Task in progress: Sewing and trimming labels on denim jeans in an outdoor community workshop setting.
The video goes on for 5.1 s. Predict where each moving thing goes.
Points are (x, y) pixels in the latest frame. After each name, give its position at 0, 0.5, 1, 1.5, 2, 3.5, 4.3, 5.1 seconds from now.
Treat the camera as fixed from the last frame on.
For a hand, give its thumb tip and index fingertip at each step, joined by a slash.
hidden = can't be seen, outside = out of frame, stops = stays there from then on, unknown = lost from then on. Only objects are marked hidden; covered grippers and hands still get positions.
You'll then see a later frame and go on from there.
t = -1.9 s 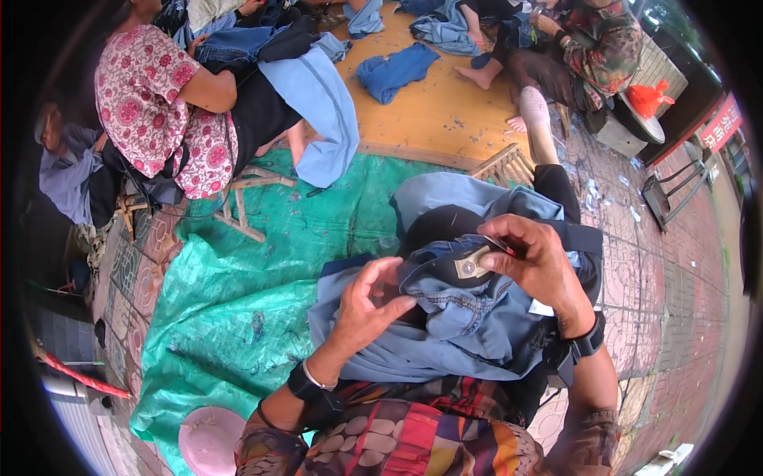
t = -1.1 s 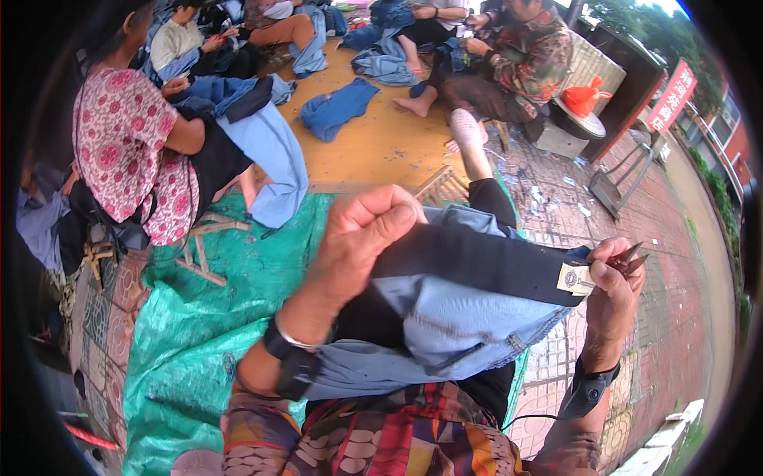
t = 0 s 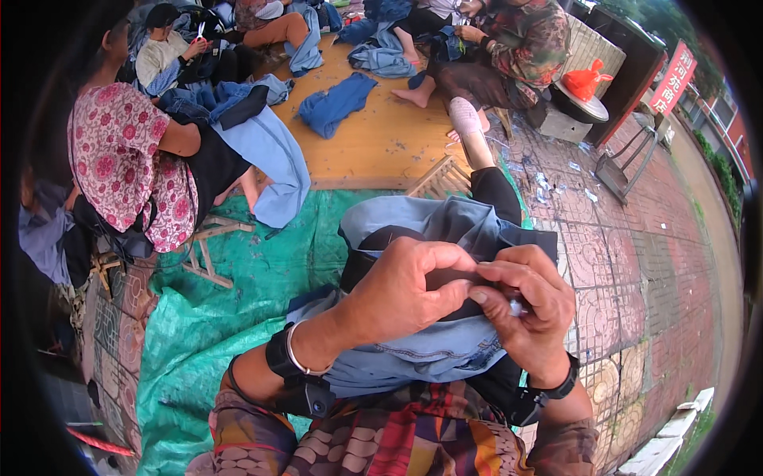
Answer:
light blue jeans with dark waistband: (435, 327) (438, 325) (449, 335) (449, 342) (450, 342) (443, 340) (439, 341) (441, 294)
small thread snips: (515, 305) (613, 260) (518, 319) (550, 308) (517, 309) (511, 305) (500, 299) (517, 226)
left hand: (465, 291)/(467, 274) (461, 295)/(465, 281) (469, 297)/(471, 282) (473, 308)/(473, 290) (472, 307)/(474, 291) (471, 306)/(469, 294) (468, 307)/(469, 295) (488, 209)/(495, 194)
right hand: (487, 291)/(495, 274) (576, 259)/(575, 265) (492, 307)/(494, 284) (509, 295)/(514, 290) (494, 300)/(499, 295) (494, 320)/(507, 283) (486, 313)/(497, 287) (491, 252)/(508, 202)

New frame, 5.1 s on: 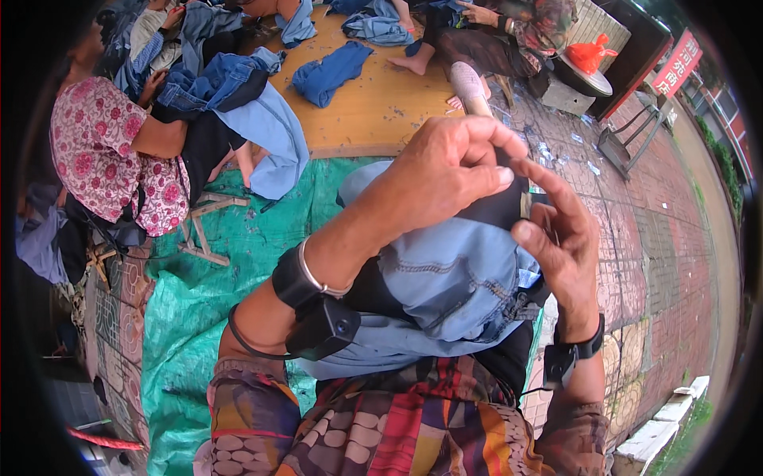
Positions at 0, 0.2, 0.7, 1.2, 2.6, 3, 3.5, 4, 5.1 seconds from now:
light blue jeans with dark waistband: (453, 274) (457, 268) (472, 256) (472, 240) (460, 276) (460, 278) (460, 284) stops
small thread snips: (536, 202) (547, 200) (594, 210) hidden (518, 256) (513, 258) (513, 263) (520, 259) (512, 267)
left hand: (506, 182)/(513, 166) (514, 176)/(522, 147) (467, 299)/(455, 281) (446, 253)/(455, 237) (471, 259)/(480, 237) (470, 260)/(482, 240) (475, 267)/(481, 245) (471, 269)/(482, 245) (472, 268)/(475, 249)
right hand: (508, 230)/(526, 175) (519, 202)/(523, 181) (564, 198)/(566, 193) (532, 245)/(543, 247) (500, 273)/(505, 250) (495, 273)/(501, 256) (495, 278)/(501, 257) (505, 275)/(510, 262) (497, 279)/(502, 264)

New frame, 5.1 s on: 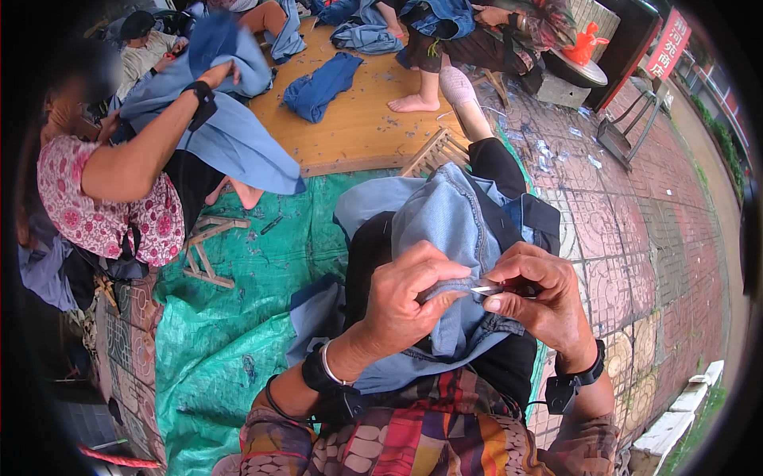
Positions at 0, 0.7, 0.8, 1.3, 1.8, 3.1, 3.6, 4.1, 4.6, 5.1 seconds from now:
light blue jeans with dark waistband: (453, 312) (456, 307) (456, 301) (451, 290) (445, 293) (453, 279) (456, 308) (429, 312) (486, 310) (473, 311)
small thread snips: (503, 289) (502, 307) (512, 297) (526, 298) (507, 314) hidden (603, 295) (610, 295) (606, 307) (592, 311)
left hand: (463, 291)/(464, 273) (457, 294)/(460, 253) (457, 294)/(459, 250) (465, 305)/(465, 259) (451, 311)/(428, 253) (302, 350)/(311, 344) (345, 388)/(333, 373) (327, 311)/(337, 293) (391, 351)/(387, 332) (390, 399)/(382, 392)
right hand: (488, 303)/(493, 287) (488, 320)/(497, 300) (494, 322)/(503, 295) (498, 295)/(508, 298) (489, 303)/(500, 282) (611, 200)/(608, 210) (588, 294)/(585, 302) (600, 291)/(592, 297) (590, 301)/(584, 303) (575, 307)/(574, 304)

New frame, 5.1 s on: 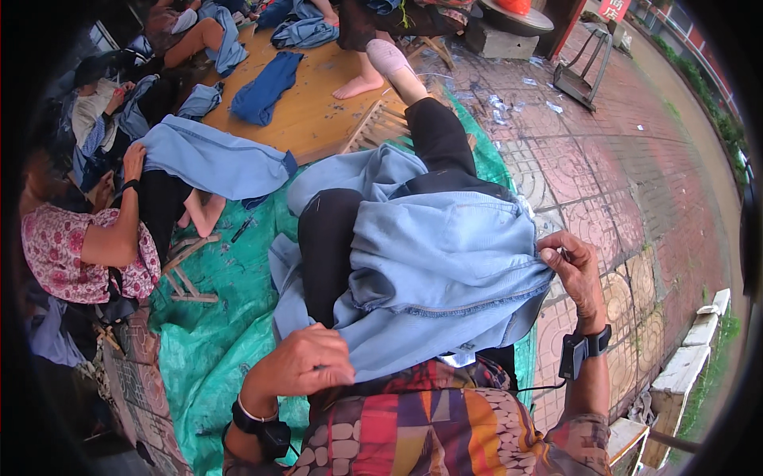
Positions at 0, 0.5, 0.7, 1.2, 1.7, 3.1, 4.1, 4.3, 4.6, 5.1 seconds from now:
light blue jeans with dark waistband: (423, 274) (422, 277) (429, 267) (436, 19) (431, 75) (354, 45) (411, 230) (413, 232) stops
small thread snips: (564, 253) (567, 259) (553, 277) hidden hidden (620, 3) (552, 268) (554, 266) (563, 264) (553, 226)
left hand: (353, 378)/(345, 372) (379, 312)/(375, 287) (375, 298)/(369, 290) unknown
right hand: (543, 252)/(542, 249) (556, 264)/(551, 258) (537, 293)/(544, 258) unknown

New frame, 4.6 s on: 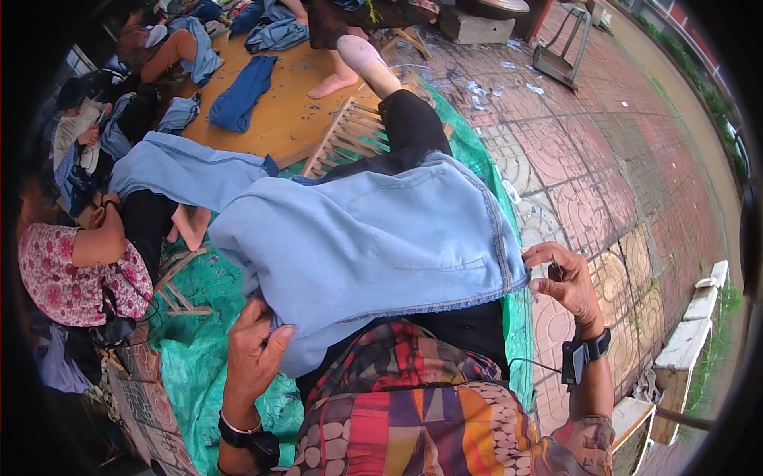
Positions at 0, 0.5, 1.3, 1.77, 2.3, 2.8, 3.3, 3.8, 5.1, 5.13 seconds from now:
light blue jeans with dark waistband: (376, 250) (377, 246) (358, 251) (364, 270) (369, 286) (372, 281) (378, 298) (390, 293) (383, 324) (383, 325)
small thread snips: (554, 271) (541, 227) (506, 183) (580, 205) (537, 282) (539, 305) (521, 267) (500, 227) (481, 243) (479, 242)
left hand: (293, 329)/(282, 326) (281, 348)/(274, 339) (257, 242)/(263, 283) (235, 312)/(248, 316) (228, 351)/(229, 353) (306, 344)/(304, 322) (388, 224)/(381, 211) (422, 228)/(425, 208) (427, 262)/(437, 248) (426, 261)/(436, 247)
right hand: (531, 288)/(531, 268) (520, 229)/(515, 228) (477, 190)/(486, 198) (545, 206)/(548, 211) (513, 286)/(523, 287) (509, 317)/(525, 310) (486, 221)/(493, 218) (473, 234)/(481, 226) (462, 249)/(475, 220) (462, 252)/(474, 223)

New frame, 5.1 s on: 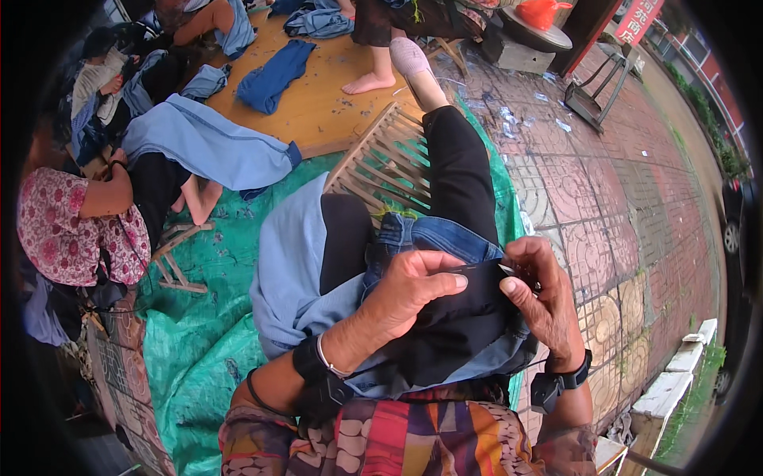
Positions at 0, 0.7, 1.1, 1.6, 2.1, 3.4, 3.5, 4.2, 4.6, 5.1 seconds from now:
light blue jeans with dark waistband: (411, 339) (411, 340) (410, 335) (406, 335) (405, 336) (401, 319) (401, 319) (389, 321) stops
small thread snips: (516, 275) (493, 272) (500, 269) (482, 275) (506, 259) (528, 267) (527, 264) (498, 233) (468, 249) (466, 247)
left hand: (462, 284)/(472, 272) (464, 289)/(470, 274) (456, 286)/(461, 272) (455, 289)/(457, 276) (457, 289)/(458, 276) (429, 254)/(439, 239) (433, 259)/(442, 244) (427, 258)/(433, 251) (418, 250)/(431, 245) (418, 251)/(430, 242)
right hand: (501, 281)/(514, 256) (493, 284)/(498, 265) (496, 280)/(504, 263) (480, 287)/(487, 267) (491, 272)/(501, 258) (513, 272)/(519, 270) (509, 270)/(514, 268) (472, 232)/(482, 227) (464, 260)/(475, 238) (464, 258)/(470, 236)

